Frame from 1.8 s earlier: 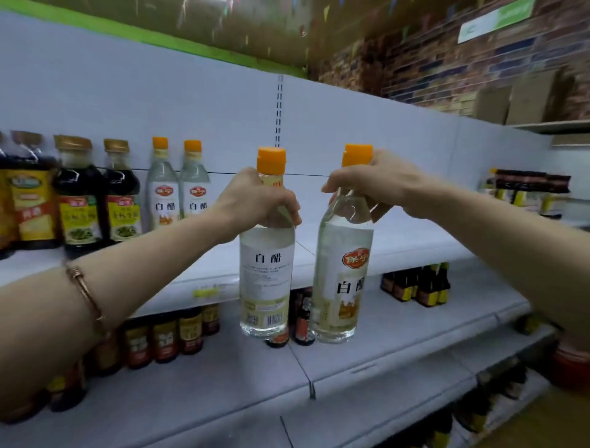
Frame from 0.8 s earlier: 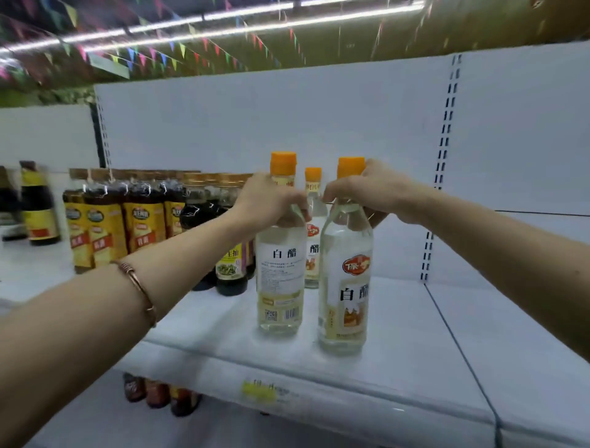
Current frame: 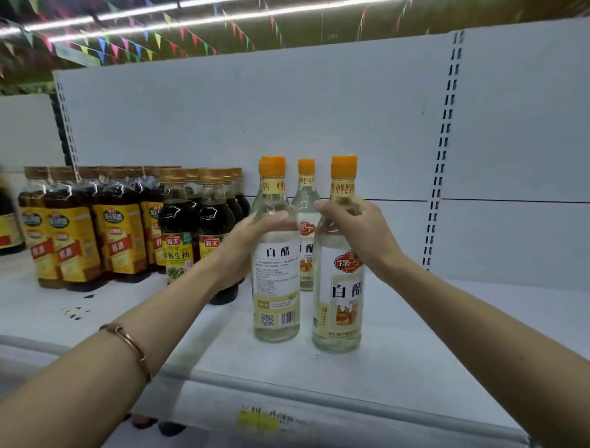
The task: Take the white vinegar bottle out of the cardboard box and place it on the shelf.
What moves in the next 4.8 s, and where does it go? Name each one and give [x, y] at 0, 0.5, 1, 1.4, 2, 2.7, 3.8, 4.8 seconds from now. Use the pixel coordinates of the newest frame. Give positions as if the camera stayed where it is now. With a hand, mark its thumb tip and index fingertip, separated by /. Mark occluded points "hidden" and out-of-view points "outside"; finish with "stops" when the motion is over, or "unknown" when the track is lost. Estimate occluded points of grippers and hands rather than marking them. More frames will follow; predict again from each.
white vinegar bottle with orange cap: [275, 251] [262, 247] [261, 246] [270, 240] [262, 238] [261, 233] [263, 234] [232, 260]
white vinegar bottle with orange cap: [339, 257] [334, 248] [334, 249] [333, 247] [315, 243] [300, 236] [305, 236] [289, 260]
left hand: [298, 219]/[307, 219] [296, 231]/[257, 203] [271, 278]/[270, 252] [302, 263]/[260, 244] [281, 277]/[252, 245] [279, 272]/[250, 241] [284, 273]/[246, 230] [126, 387]/[129, 375]
right hand: [315, 203]/[316, 210] [315, 194]/[323, 205] [305, 198]/[318, 197] [312, 197]/[321, 198] [297, 247]/[316, 220] [283, 234]/[311, 209] [288, 235]/[314, 211] [151, 367]/[187, 343]

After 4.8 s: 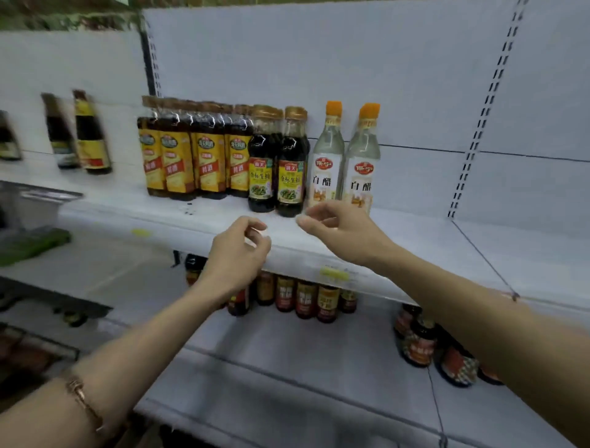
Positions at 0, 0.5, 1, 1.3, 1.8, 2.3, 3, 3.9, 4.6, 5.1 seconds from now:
left hand: [268, 233]/[268, 227] [121, 384]/[122, 386] outside outside outside outside outside outside outside outside
right hand: [296, 214]/[303, 213] [101, 343]/[115, 335] outside outside outside outside outside outside outside outside

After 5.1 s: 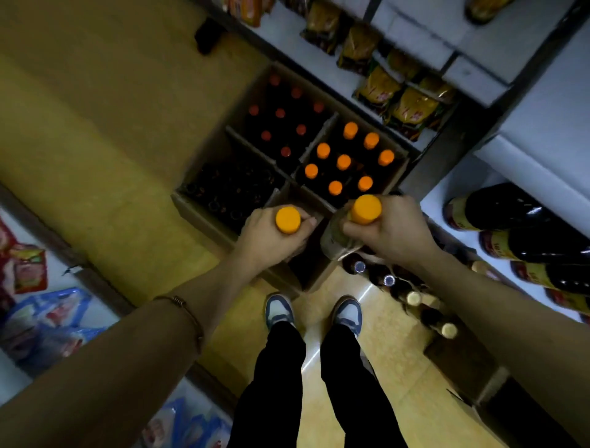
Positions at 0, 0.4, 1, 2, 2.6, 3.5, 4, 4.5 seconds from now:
white vinegar bottle with orange cap: [289, 227] [347, 254] hidden hidden hidden hidden hidden hidden
left hand: [315, 218]/[311, 220] [425, 191]/[346, 205] unknown

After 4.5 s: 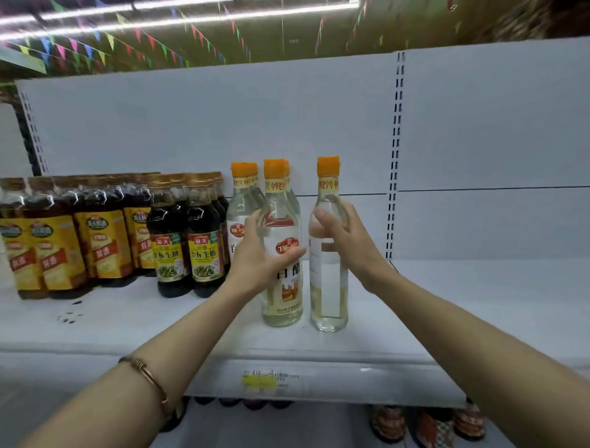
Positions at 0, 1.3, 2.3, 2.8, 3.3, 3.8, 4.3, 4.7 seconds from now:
white vinegar bottle with orange cap: [280, 245] [232, 245] [237, 240] [241, 238] [237, 242] [237, 242] [237, 242] hidden
white vinegar bottle with orange cap: [329, 247] [289, 245] [277, 240] [276, 237] [275, 235] [275, 235] hidden hidden
left hand: [305, 249]/[265, 205] [251, 275]/[222, 244] [253, 282]/[234, 263] [257, 279]/[233, 259] [228, 281]/[215, 266] [67, 438]/[82, 440] unknown
right hand: [314, 209]/[319, 199] [279, 284]/[301, 230] [261, 276]/[295, 254] [263, 272]/[295, 254] [247, 304]/[267, 284] outside/[101, 395] unknown

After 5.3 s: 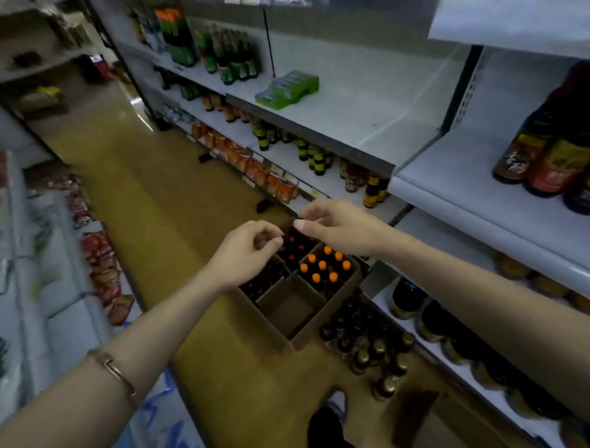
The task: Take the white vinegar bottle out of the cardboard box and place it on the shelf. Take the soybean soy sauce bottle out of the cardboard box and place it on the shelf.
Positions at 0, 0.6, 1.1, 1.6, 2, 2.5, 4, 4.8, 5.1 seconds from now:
dark soy sauce bottle with orange cap: [316, 282] [316, 282] [316, 282] [316, 282] [316, 282] [315, 284] [310, 277] [306, 215] [303, 168]
dark soy sauce bottle with orange cap: [333, 281] [333, 281] [333, 281] [333, 281] [333, 281] [330, 282] [323, 284] [337, 228] [335, 186]
left hand: [281, 236]/[284, 235] [278, 175]/[281, 176] [301, 197]/[307, 196] [312, 249]/[315, 247] [317, 278]/[321, 270] [315, 290]/[321, 282] [312, 283]/[317, 276] [317, 217]/[320, 215] [323, 165]/[323, 164]
right hand: [293, 218]/[296, 213] [288, 154]/[292, 156] [308, 182]/[318, 180] [320, 239]/[327, 241] [322, 269]/[332, 267] [325, 286]/[329, 276] [317, 283]/[320, 274] [330, 212]/[344, 227] [333, 162]/[352, 172]

